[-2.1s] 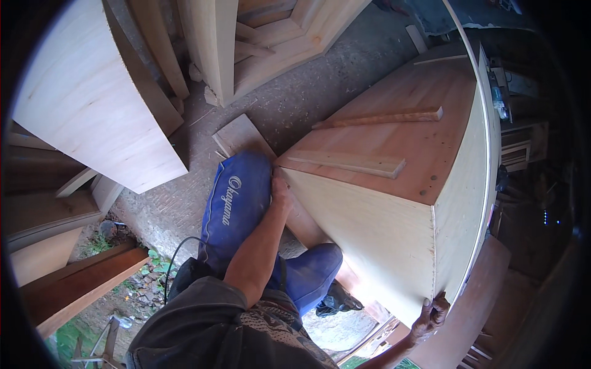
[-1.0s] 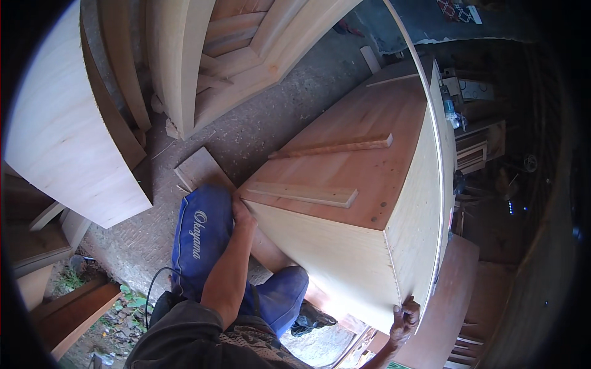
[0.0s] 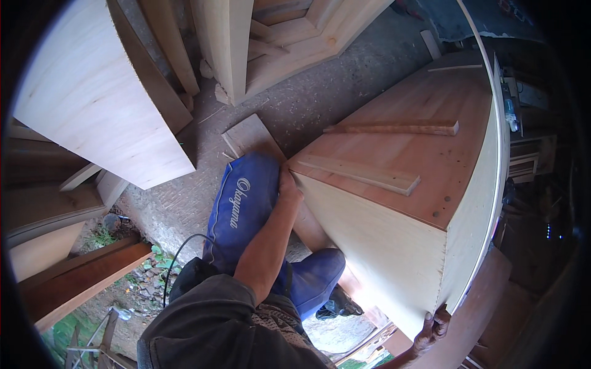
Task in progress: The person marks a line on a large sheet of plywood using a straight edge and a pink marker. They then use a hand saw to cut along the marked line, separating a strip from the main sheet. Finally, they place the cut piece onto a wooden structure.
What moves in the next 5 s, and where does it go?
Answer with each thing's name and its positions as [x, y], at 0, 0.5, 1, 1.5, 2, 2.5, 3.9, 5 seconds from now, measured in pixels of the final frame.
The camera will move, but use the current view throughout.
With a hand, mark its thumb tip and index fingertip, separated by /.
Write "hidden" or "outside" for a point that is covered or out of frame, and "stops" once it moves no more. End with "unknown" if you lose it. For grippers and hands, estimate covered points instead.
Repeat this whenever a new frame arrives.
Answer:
left hand: [286, 163]/[295, 160] [285, 161]/[295, 156] [285, 163]/[295, 158] [285, 163]/[296, 158] [282, 170]/[283, 165] [292, 176]/[290, 167] [340, 186]/[313, 159] [290, 164]/[288, 158]
right hand: [429, 316]/[432, 318] [428, 315]/[431, 319] [424, 315]/[430, 320] [423, 315]/[431, 318] [430, 301]/[439, 292] [429, 303]/[439, 293] [424, 287]/[438, 284] [420, 287]/[435, 283]

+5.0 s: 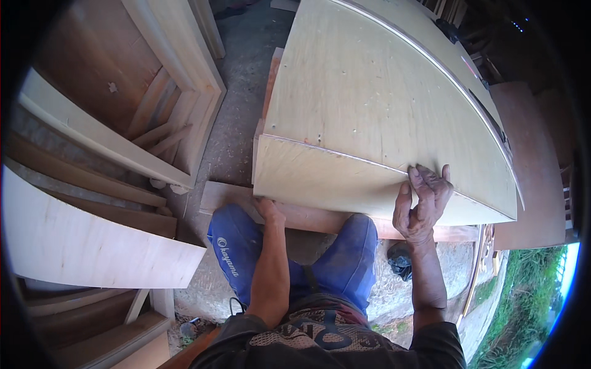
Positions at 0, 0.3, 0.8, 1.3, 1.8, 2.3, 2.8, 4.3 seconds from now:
cut pale plywood panel: [369, 189] [368, 188] [354, 180] [350, 180] [382, 195] [448, 217] [433, 210] [427, 197]
black plastic bag: [400, 260] [400, 260] [400, 260] [400, 260] [400, 260] [400, 260] [413, 262] [403, 267]
left hand: [261, 189]/[259, 187] [258, 188]/[257, 182] [282, 190]/[273, 187] [286, 194]/[273, 193] [275, 194]/[264, 190] [336, 178]/[324, 150] [343, 164]/[343, 131] [366, 170]/[359, 127]
right hand: [411, 186]/[413, 170] [408, 187]/[411, 170] [413, 181]/[417, 166] [415, 184]/[423, 168] [394, 189]/[398, 170] [380, 189]/[390, 166] [423, 259]/[430, 248] [403, 296]/[404, 295]

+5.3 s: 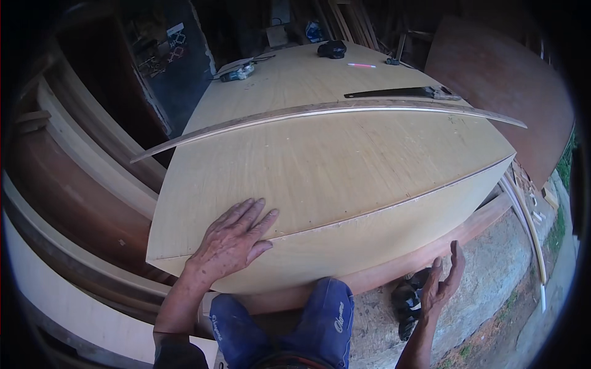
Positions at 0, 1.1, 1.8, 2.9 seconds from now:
cut pale plywood panel: [346, 242] hidden [449, 213] [405, 247]
left hand: [267, 245]/[270, 212] [279, 261]/[286, 220] [445, 212]/[453, 177] [413, 235]/[407, 250]
right hand: [436, 262]/[454, 244] [355, 238]/[331, 213] [336, 258]/[328, 232] [509, 147]/[505, 141]

